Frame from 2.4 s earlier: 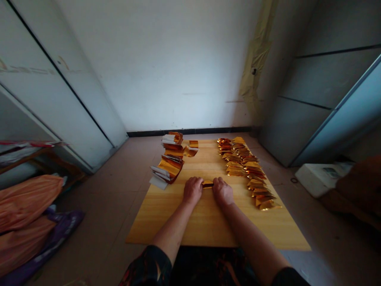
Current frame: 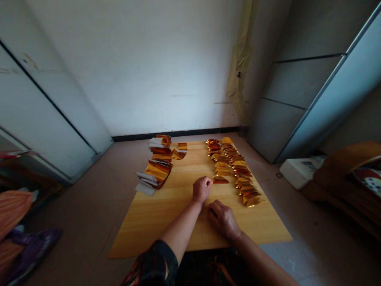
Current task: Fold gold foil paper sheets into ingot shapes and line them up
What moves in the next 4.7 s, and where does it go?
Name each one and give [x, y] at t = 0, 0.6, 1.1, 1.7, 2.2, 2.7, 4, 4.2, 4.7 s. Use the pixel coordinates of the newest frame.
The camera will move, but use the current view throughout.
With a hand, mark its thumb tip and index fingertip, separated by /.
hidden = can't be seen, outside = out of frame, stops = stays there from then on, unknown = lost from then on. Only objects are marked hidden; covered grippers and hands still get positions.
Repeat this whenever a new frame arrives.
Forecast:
folded gold foil paper sheet: [220, 180] [220, 183] [209, 186] stops
left hand: [210, 182]/[211, 184] [209, 185]/[211, 188] [200, 188]/[203, 187] [202, 184]/[202, 186] [200, 184]/[201, 184] [201, 186]/[202, 185] stops
right hand: [212, 211]/[209, 213] [217, 202]/[211, 202] [216, 188]/[215, 189] stops

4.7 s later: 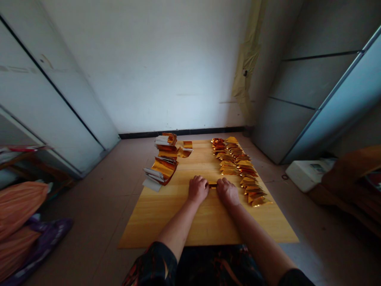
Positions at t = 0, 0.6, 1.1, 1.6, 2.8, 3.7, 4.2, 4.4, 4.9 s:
folded gold foil paper sheet: [213, 185] [209, 185] stops
left hand: [207, 185]/[207, 186] [202, 188]/[206, 181] [203, 188]/[205, 183] [204, 186]/[206, 179] [203, 182]/[204, 178] [205, 179]/[205, 181] [206, 178]/[206, 179] [208, 181]/[207, 180] [208, 187]/[210, 180]

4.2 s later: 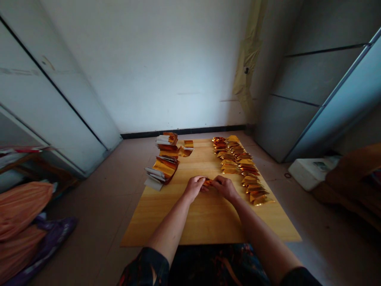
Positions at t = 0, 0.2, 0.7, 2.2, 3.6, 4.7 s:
left hand: [207, 177]/[207, 178] [209, 180]/[208, 179] [209, 186]/[211, 179] [210, 185]/[210, 176] [206, 180]/[207, 185] [210, 182]/[207, 189]

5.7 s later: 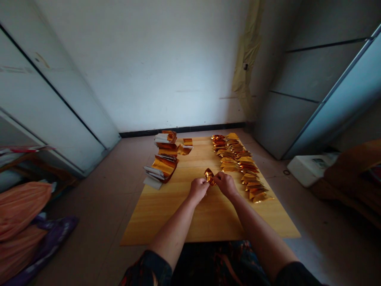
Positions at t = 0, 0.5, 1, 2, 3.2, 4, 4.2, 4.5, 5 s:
left hand: [209, 183]/[208, 189] [208, 182]/[208, 188] [206, 175]/[206, 180] [209, 181]/[210, 179] [207, 181]/[204, 177] [207, 183]/[209, 180] [208, 182]/[208, 180] [206, 181]/[204, 178] [204, 183]/[203, 176]
right hand: [215, 177]/[214, 180] [213, 180]/[213, 180] [212, 181]/[212, 183] [213, 180]/[209, 180] [211, 183]/[211, 173] [211, 184]/[209, 174] [211, 183]/[212, 175] [207, 187]/[209, 183] [209, 185]/[208, 181]

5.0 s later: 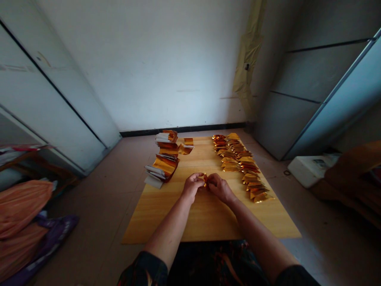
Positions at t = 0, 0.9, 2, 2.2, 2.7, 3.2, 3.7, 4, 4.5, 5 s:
folded gold foil paper sheet: [205, 180] [206, 184] [206, 187] [208, 189] stops
left hand: [205, 182]/[203, 175] [207, 179]/[206, 183] [204, 183]/[205, 185] stops

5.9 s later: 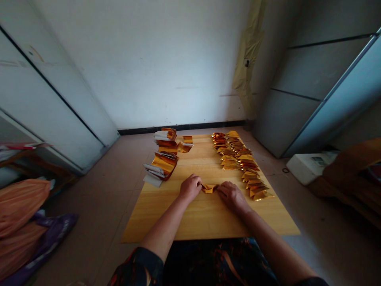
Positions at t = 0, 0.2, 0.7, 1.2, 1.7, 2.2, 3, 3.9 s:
left hand: [199, 184]/[202, 185] [200, 184]/[203, 186] [201, 185]/[207, 186] [202, 185]/[207, 188] [202, 186]/[204, 190] [202, 187]/[204, 190] [203, 192]/[207, 189] [206, 204]/[207, 191]
right hand: [219, 190]/[215, 190] [219, 191]/[215, 187] [217, 188]/[215, 188] [218, 185]/[215, 187] [216, 185]/[214, 185] [215, 188]/[215, 188] [214, 186]/[218, 190] [212, 186]/[213, 189]

